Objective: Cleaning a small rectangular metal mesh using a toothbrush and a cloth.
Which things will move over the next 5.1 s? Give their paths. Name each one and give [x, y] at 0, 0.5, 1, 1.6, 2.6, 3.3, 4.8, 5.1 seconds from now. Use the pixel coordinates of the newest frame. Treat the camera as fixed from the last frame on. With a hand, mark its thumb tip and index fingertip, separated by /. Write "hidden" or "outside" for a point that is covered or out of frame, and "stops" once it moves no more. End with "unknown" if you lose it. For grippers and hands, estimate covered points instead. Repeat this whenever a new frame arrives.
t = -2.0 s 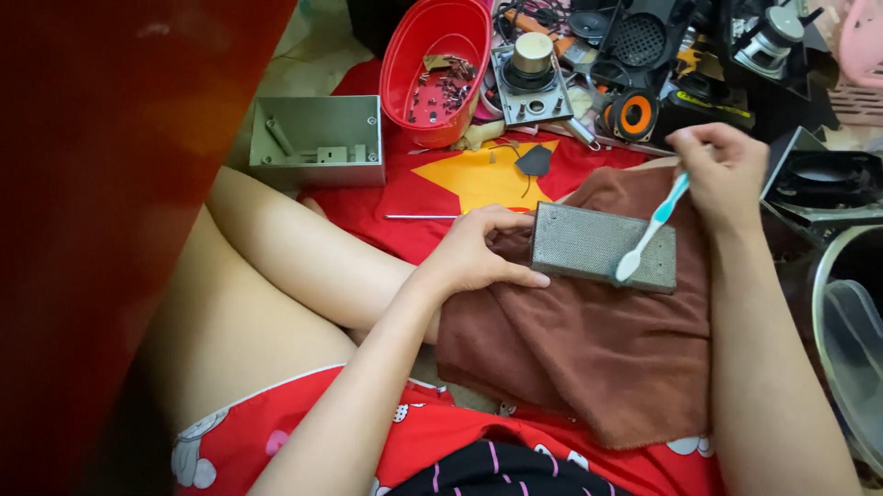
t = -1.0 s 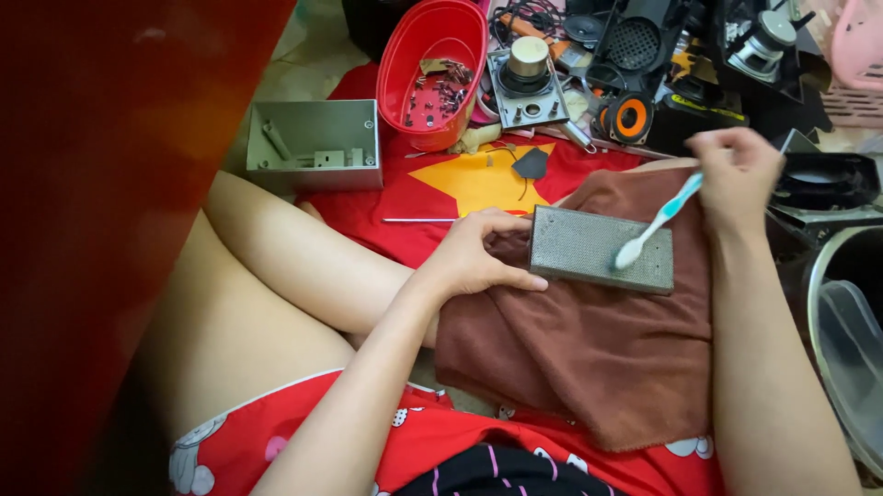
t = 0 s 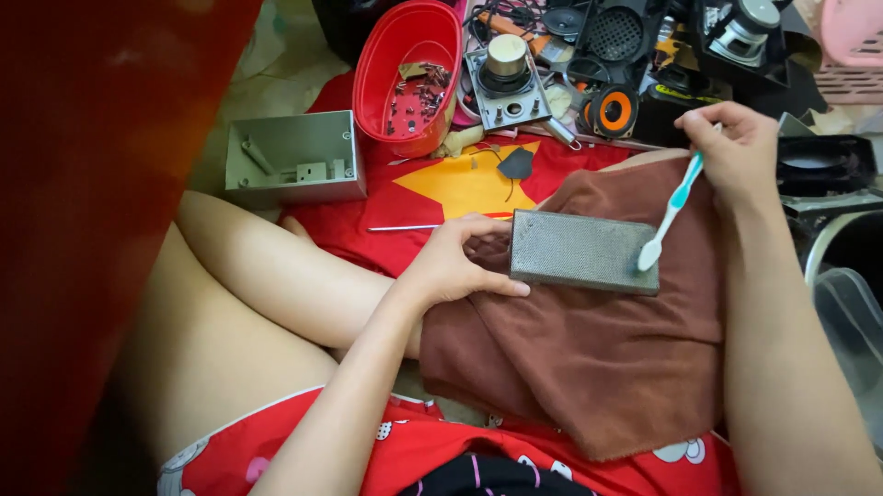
white and teal toothbrush: [677, 200] [627, 194] [634, 191] [653, 214] [635, 206] [665, 183] [678, 181] [674, 178]
left hand: [518, 293]/[524, 235] [527, 301]/[523, 238] [525, 295]/[519, 236] [530, 317]/[526, 211] [498, 255]/[507, 257] [497, 261]/[512, 256] [493, 256]/[508, 245] [495, 251]/[508, 246]
right hand: [691, 119]/[683, 121] [599, 118]/[600, 118] [613, 113]/[616, 114] [636, 136]/[633, 137] [620, 126]/[616, 126] [669, 105]/[664, 108] [686, 104]/[680, 111] [678, 106]/[672, 110]

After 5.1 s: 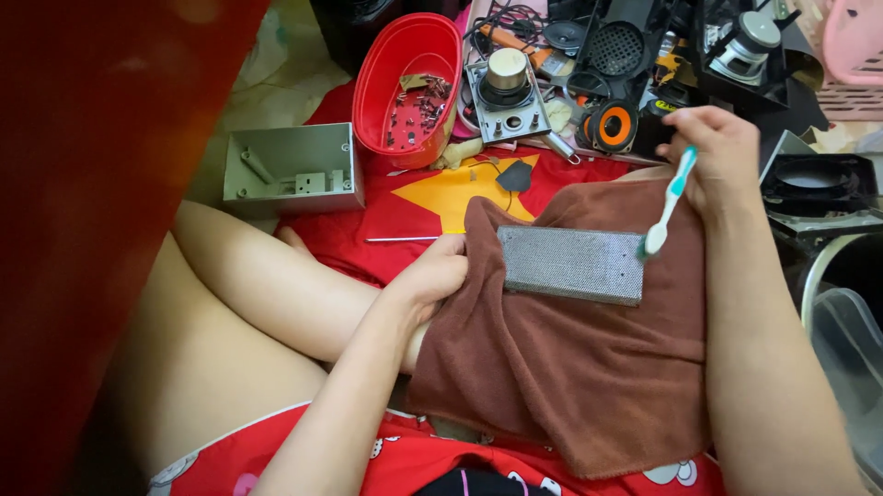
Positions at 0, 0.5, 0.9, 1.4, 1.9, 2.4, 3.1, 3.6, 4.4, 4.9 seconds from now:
white and teal toothbrush: [676, 187] [676, 196] [669, 201] [684, 189] [700, 180] [613, 170] [575, 182] [586, 175] [580, 184] [581, 198]
right hand: [679, 115]/[673, 119] [681, 114]/[673, 119] [670, 119]/[661, 124] [708, 112]/[699, 115] [745, 121]/[741, 127] [625, 95]/[619, 95] [590, 126]/[596, 129] [615, 101]/[606, 132] [591, 117]/[592, 148] [576, 127]/[581, 159]

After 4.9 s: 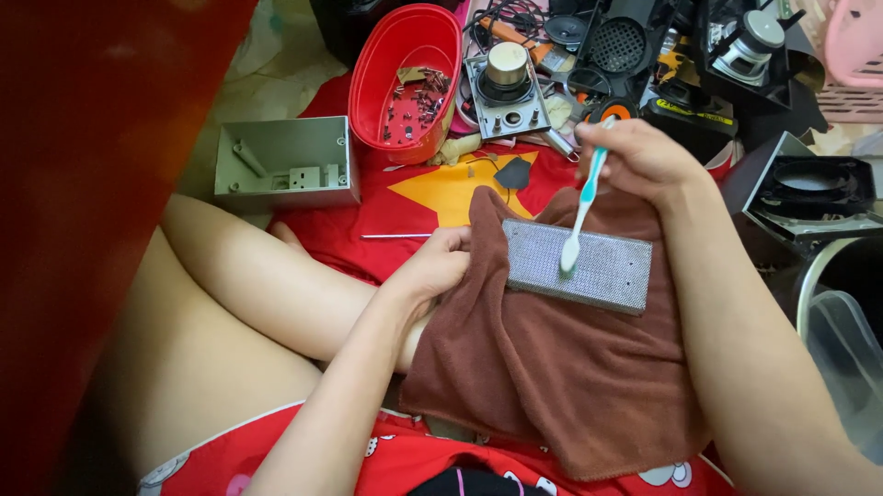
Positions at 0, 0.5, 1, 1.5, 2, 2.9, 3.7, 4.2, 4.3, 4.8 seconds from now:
left hand: [498, 260]/[504, 251] [495, 262]/[501, 252] [498, 261]/[504, 251] [496, 260]/[503, 253] [495, 262]/[502, 252] [494, 259]/[502, 252] [468, 262]/[492, 242] stops
right hand: [585, 121]/[589, 153] [585, 120]/[592, 148] [596, 116]/[605, 145] [588, 120]/[595, 148] [584, 124]/[592, 153] stops

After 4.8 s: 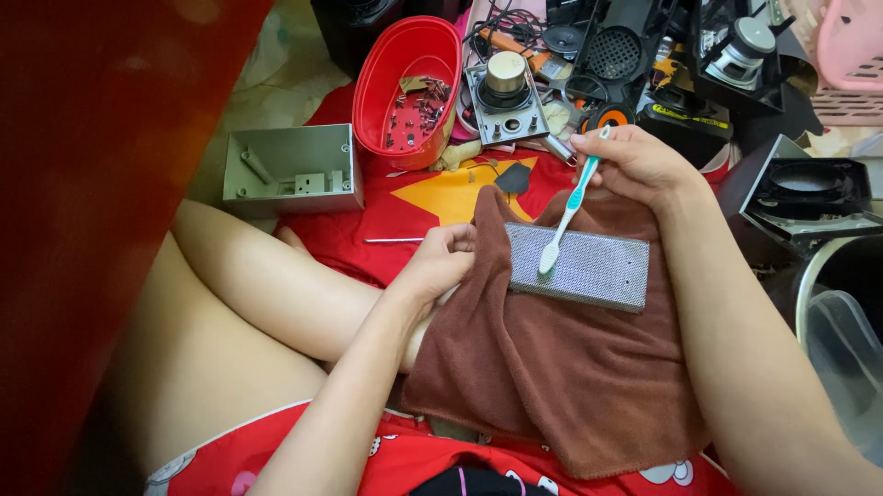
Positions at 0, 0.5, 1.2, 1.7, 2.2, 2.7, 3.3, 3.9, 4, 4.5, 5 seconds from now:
white and teal toothbrush: [574, 200] [575, 200] [564, 196] [560, 196] [560, 205] [560, 207] [558, 211] [558, 208] [558, 209] [558, 207] [561, 202]
left hand: [469, 265]/[495, 244] [471, 263]/[495, 243] [488, 258]/[497, 247] [483, 254]/[493, 250] stops

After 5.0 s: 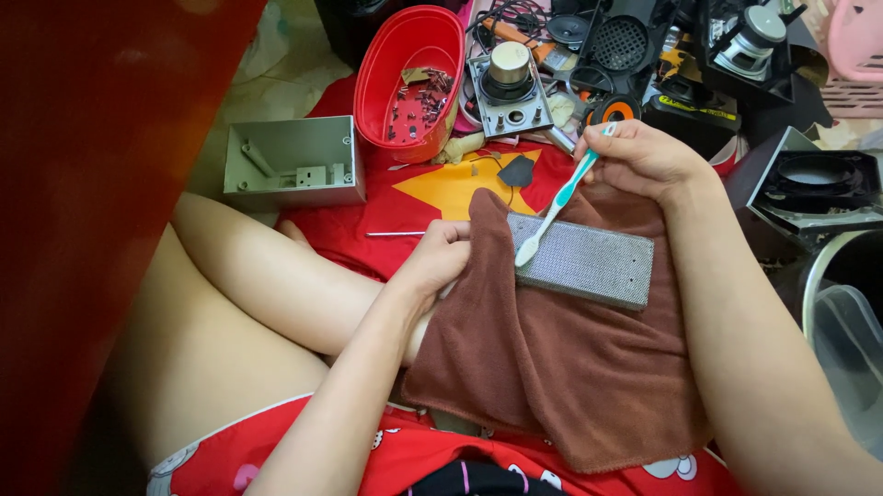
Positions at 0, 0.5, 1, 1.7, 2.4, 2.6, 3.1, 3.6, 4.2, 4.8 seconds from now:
white and teal toothbrush: [564, 196] [564, 203] [566, 188] [571, 195] [584, 197] [585, 193] [600, 177] [595, 181] [590, 187] [588, 178]
right hand: [590, 132]/[581, 153] [588, 137]/[578, 160] [598, 122]/[585, 146] [595, 124]/[585, 153] [591, 116]/[585, 158] [595, 112]/[588, 153] [606, 102]/[602, 140] [601, 105]/[595, 142] [600, 106]/[592, 145] [606, 105]/[599, 136]

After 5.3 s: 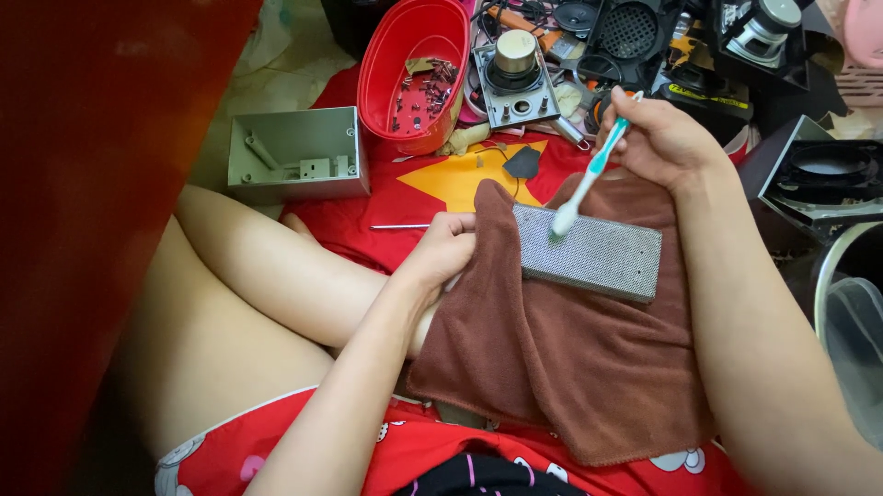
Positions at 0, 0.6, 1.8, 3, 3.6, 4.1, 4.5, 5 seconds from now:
white and teal toothbrush: [596, 165] [596, 169] [588, 148] [612, 163] [608, 146] [614, 161] [628, 174] [606, 138]
left hand: [492, 238]/[504, 236] [493, 237]/[507, 234] [496, 246]/[508, 238] [496, 256]/[509, 252] [497, 255]/[512, 249] [501, 254]/[511, 251] [496, 256]/[512, 248] [492, 237]/[504, 225]
right hand: [621, 91]/[614, 120] [617, 94]/[612, 124] [631, 80]/[620, 111] [636, 84]/[625, 124] [652, 74]/[634, 108] [639, 86]/[624, 124] [625, 100]/[626, 136] [646, 72]/[635, 102]

